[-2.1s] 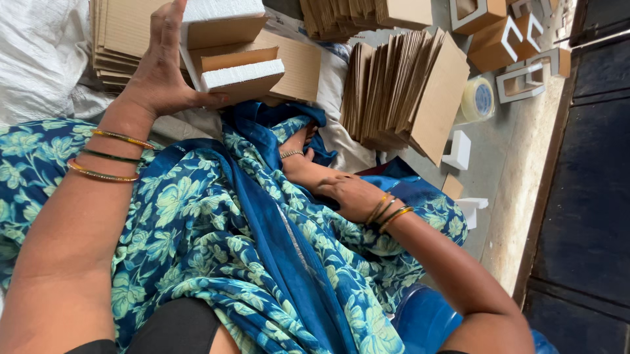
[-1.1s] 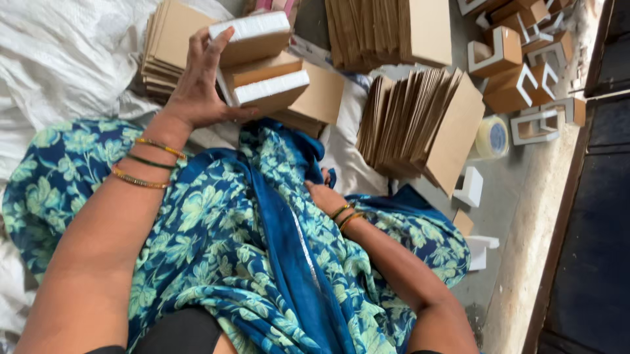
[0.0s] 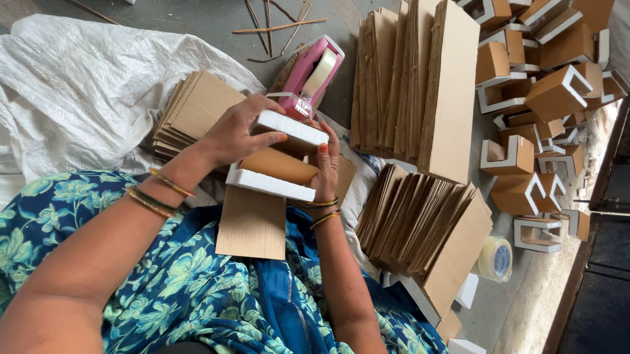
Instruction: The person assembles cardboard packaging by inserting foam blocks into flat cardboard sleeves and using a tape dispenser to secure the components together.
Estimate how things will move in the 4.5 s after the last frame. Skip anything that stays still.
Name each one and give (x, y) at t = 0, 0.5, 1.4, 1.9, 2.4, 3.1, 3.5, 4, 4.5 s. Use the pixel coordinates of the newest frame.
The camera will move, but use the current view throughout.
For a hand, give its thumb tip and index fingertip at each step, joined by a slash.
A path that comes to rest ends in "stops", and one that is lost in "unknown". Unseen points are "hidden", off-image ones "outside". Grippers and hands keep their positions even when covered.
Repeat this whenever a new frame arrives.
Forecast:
U-shaped white foam block with cardboard sleeve: (274, 165) (274, 171) (278, 174) (272, 170) (270, 175) (267, 176) (268, 181) (260, 184) (268, 185)
left hand: (283, 140)/(282, 110) (281, 151)/(291, 110) (289, 146)/(285, 118) (292, 150)/(301, 124) (289, 154)/(303, 130) (291, 149)/(297, 126) (300, 158)/(290, 127) (294, 163)/(287, 135) (295, 161)/(285, 132)
right hand: (324, 144)/(323, 120) (325, 160)/(328, 133) (310, 155)/(320, 133) (350, 142)/(326, 134) (312, 105)/(310, 109) (311, 164)/(304, 166) (302, 175)/(296, 169) (303, 119)/(307, 132) (306, 130)/(299, 131)

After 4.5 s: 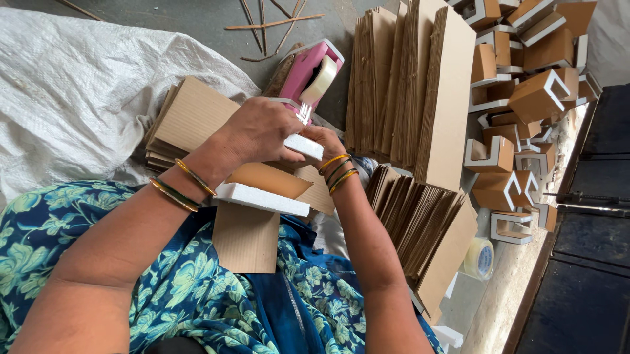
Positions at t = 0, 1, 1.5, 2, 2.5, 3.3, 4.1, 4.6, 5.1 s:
U-shaped white foam block with cardboard sleeve: (266, 185) (267, 182) (258, 174) (182, 105) (153, 94) (227, 162) (251, 252) (276, 179) (282, 181)
stack of flat cardboard sheets: (199, 116) (199, 116) (199, 116) (199, 116) (239, 134) (154, 127) (56, 101) stops
left hand: (297, 164)/(288, 134) (277, 145)/(292, 130) (252, 132)/(273, 119) (215, 131)/(244, 109) (222, 135)/(246, 108) (181, 128)/(188, 86) (251, 212)/(254, 168) (286, 146)/(295, 139) (281, 154)/(298, 132)
right hand: (303, 126)/(296, 128) (296, 161)/(301, 137) (289, 148)/(289, 127) (282, 149)/(294, 111) (284, 184)/(291, 121) (165, 226)/(157, 151) (339, 158)/(303, 147) (307, 186)/(279, 180) (292, 192)/(281, 188)

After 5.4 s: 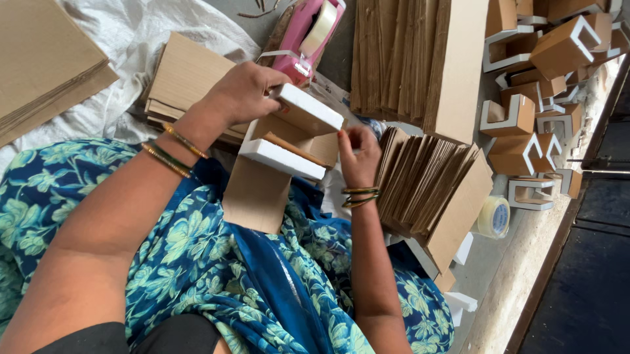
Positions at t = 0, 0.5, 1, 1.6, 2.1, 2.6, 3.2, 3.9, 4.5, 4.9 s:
U-shaped white foam block with cardboard sleeve: (287, 138) (285, 139) (286, 133) (285, 136) (284, 138) (285, 137) (280, 137) (278, 147) (301, 154) (298, 186)
left hand: (281, 106)/(288, 89) (299, 49)/(289, 47) (321, 66)/(317, 67) (298, 110)/(292, 96) (274, 105)/(251, 79) (299, 83)/(286, 84) (297, 81)/(293, 80) (285, 94)/(267, 90) (297, 130)/(286, 114) (338, 170)/(307, 143)
right hand: (340, 132)/(346, 131) (305, 121)/(310, 95) (306, 116)/(315, 91) (306, 117)/(314, 94) (307, 119)/(316, 94) (302, 119)/(312, 95) (304, 118)/(313, 94) (305, 133)/(310, 110) (340, 157)/(365, 136) (326, 169)/(325, 146)

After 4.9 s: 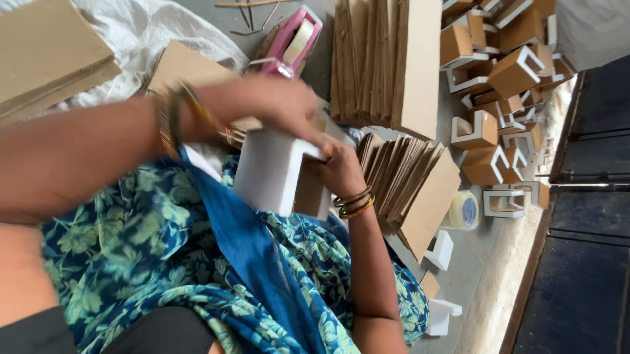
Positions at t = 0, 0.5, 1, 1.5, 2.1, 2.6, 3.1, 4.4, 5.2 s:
U-shaped white foam block with cardboard sleeve: (283, 172) (305, 140) (278, 140) (291, 144) (290, 164) (277, 143) (270, 138) (262, 132) (275, 133)
left hand: (319, 149)/(290, 129) (289, 142)/(296, 112) (276, 118)/(273, 80) (272, 139)/(281, 94) (277, 132)/(290, 115) (276, 127)/(276, 106) (273, 127)/(273, 77) (272, 106)/(278, 93) (270, 105)/(280, 90)
right hand: (309, 156)/(308, 135) (329, 142)/(325, 141) (299, 158)/(302, 147) (298, 146)/(332, 110) (316, 143)/(317, 123) (283, 141)/(289, 122) (284, 129)/(295, 113) (280, 112)/(287, 93) (283, 109)/(285, 88)

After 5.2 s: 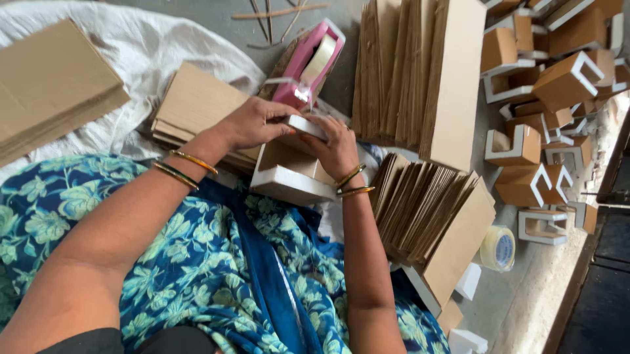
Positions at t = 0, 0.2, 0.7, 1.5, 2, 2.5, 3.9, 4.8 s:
U-shaped white foam block with cardboard sleeve: (293, 162) (297, 161) (296, 157) (299, 160) (296, 157) (296, 157) (279, 184) (249, 158)
left hand: (289, 133)/(300, 116) (292, 97)/(297, 87) (320, 92)/(320, 91) (310, 130)/(298, 102) (296, 145)/(282, 113) (286, 127)/(291, 100) (301, 127)/(295, 131) (262, 84)/(257, 83)
right hand: (302, 137)/(305, 116) (305, 135)/(309, 114) (306, 131)/(312, 110) (305, 131)/(313, 112) (306, 133)/(315, 113) (312, 138)/(318, 116) (300, 159)/(303, 140) (269, 139)/(262, 114)

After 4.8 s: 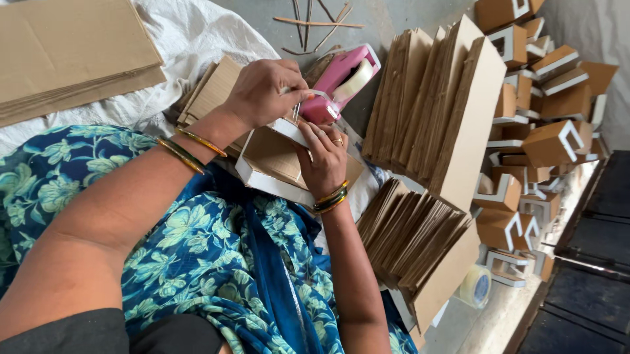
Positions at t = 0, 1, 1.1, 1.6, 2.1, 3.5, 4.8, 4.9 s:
U-shaped white foam block with cardboard sleeve: (278, 162) (290, 157) (292, 158) (280, 154) (278, 154) (272, 175) (259, 182) (250, 178)
left hand: (308, 95)/(302, 93) (296, 140)/(318, 101) (298, 134)/(310, 115) (315, 141)/(312, 120) (313, 142)/(320, 125) (299, 162)/(301, 133) (292, 177)/(285, 174) (292, 189)/(287, 186)
right hand: (299, 148)/(301, 123) (310, 138)/(324, 119) (318, 141)/(328, 122) (324, 141)/(325, 126) (347, 103)/(345, 101) (338, 109)/(321, 112) (297, 159)/(307, 139) (291, 158)/(306, 142)

